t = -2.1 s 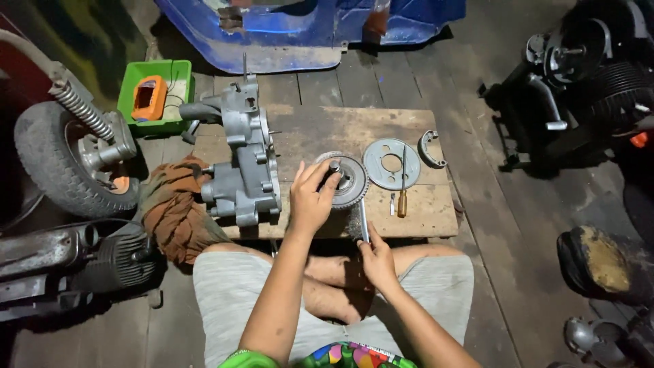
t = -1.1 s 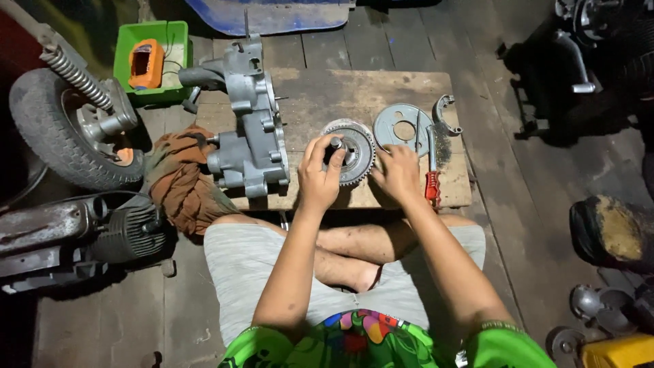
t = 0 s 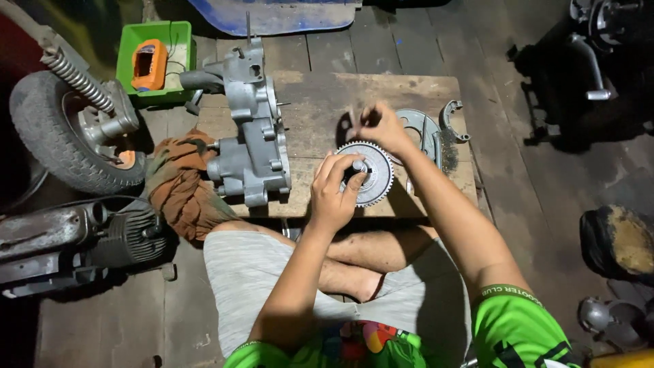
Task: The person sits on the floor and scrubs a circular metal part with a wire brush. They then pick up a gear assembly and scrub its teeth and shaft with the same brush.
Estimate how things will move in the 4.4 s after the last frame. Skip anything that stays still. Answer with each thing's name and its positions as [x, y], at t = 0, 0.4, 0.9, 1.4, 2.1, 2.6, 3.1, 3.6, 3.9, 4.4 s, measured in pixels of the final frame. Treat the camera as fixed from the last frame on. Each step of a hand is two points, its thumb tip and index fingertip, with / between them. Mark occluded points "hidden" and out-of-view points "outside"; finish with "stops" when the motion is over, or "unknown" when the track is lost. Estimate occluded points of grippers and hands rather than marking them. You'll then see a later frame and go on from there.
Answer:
wire brush with red handle: [440, 164] [440, 164] [440, 164] [448, 168] [457, 174] [427, 168] [381, 190] [380, 192] [380, 189] [380, 199]
gear assembly with shaft: [366, 174] [363, 175] [345, 166] [339, 168] [337, 175] [340, 177] [344, 177] [338, 179] [336, 177] [348, 182]
rusty round brake backing plate: [376, 133] [414, 104] [409, 108] [415, 109] stops
left hand: [365, 172]/[364, 158] [360, 171]/[358, 158] [335, 161]/[335, 150] [328, 161]/[325, 156] [334, 165]/[313, 181] [343, 166]/[320, 184] [346, 165]/[321, 183] [338, 166]/[317, 183] [332, 163]/[313, 182] [353, 170]/[330, 186]
right hand: [353, 134]/[365, 117] [396, 133]/[404, 103] [396, 132]/[406, 109] [406, 158]/[419, 140] [458, 194]/[475, 178] [424, 190]/[428, 186] [384, 211]/[380, 197] [376, 211]/[375, 209] [378, 212]/[378, 211] [376, 218]/[380, 222]

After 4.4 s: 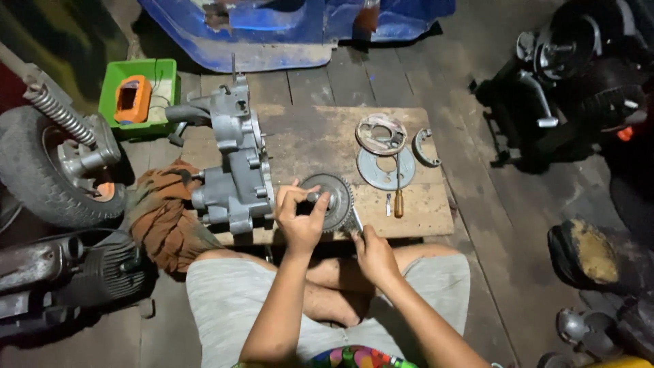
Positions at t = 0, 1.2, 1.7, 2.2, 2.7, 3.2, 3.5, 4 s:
wire brush with red handle: [356, 218] [358, 217] [361, 216] [358, 215] [354, 215] [354, 213] [362, 209] [427, 196]
left hand: [329, 191]/[308, 207] [319, 185]/[301, 206] [317, 186]/[301, 208] [315, 184]/[297, 208] [318, 184]/[299, 207] [320, 185]/[301, 208] [315, 183]/[297, 207] [322, 189]/[308, 191]
right hand: [354, 237]/[359, 241] [360, 236]/[361, 243] [362, 236]/[361, 241] [360, 238]/[360, 243] [354, 237]/[355, 243] [357, 234]/[356, 241] [364, 230]/[366, 235] [425, 213]/[436, 217]

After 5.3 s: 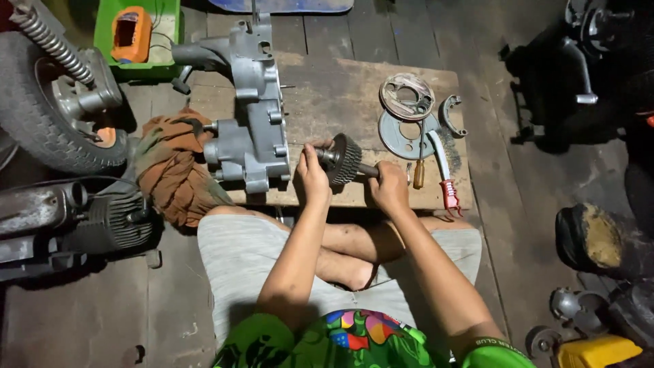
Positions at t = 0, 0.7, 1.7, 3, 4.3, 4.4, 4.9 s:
wire brush with red handle: [445, 171] [445, 171] [386, 170] [383, 169] [377, 171] [383, 171] [370, 172]
left hand: [314, 137]/[323, 137] [303, 148]/[317, 144] [322, 148]/[317, 141] [319, 147]/[315, 140] [314, 152]/[308, 152] stops
right hand: [371, 178]/[377, 175] [367, 177]/[373, 160] [385, 188]/[389, 172] [381, 198]/[386, 178] [375, 201]/[381, 183] [380, 199]/[387, 179] [368, 203]/[377, 183]

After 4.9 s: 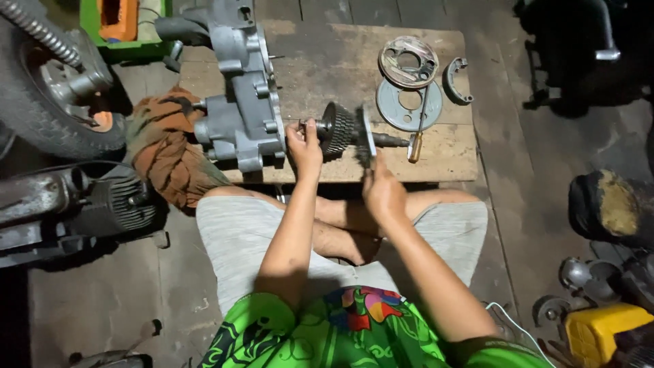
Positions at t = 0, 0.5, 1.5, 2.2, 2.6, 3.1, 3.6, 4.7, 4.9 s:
wire brush with red handle: [369, 141] [388, 140] [406, 128] [381, 132] [371, 128] [374, 130] [377, 127] [367, 136] [395, 142]
right hand: [368, 174]/[377, 152] [384, 173]/[393, 154] [401, 152]/[408, 139] [380, 155]/[382, 141] [370, 150]/[375, 138] [374, 153]/[378, 131] [379, 151]/[382, 130] [370, 163]/[373, 139] [398, 167]/[401, 146]

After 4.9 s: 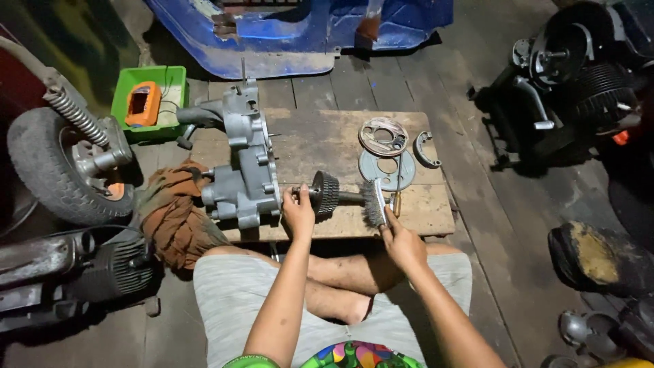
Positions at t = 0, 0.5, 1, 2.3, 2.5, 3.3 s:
wire brush with red handle: [379, 208] [377, 206] [375, 205] [356, 211] [367, 213] [366, 209]
right hand: [383, 229]/[385, 211] [381, 228]/[383, 210] [383, 229]/[381, 210] [362, 233]/[364, 216] [371, 236]/[375, 218] [368, 231]/[372, 213]

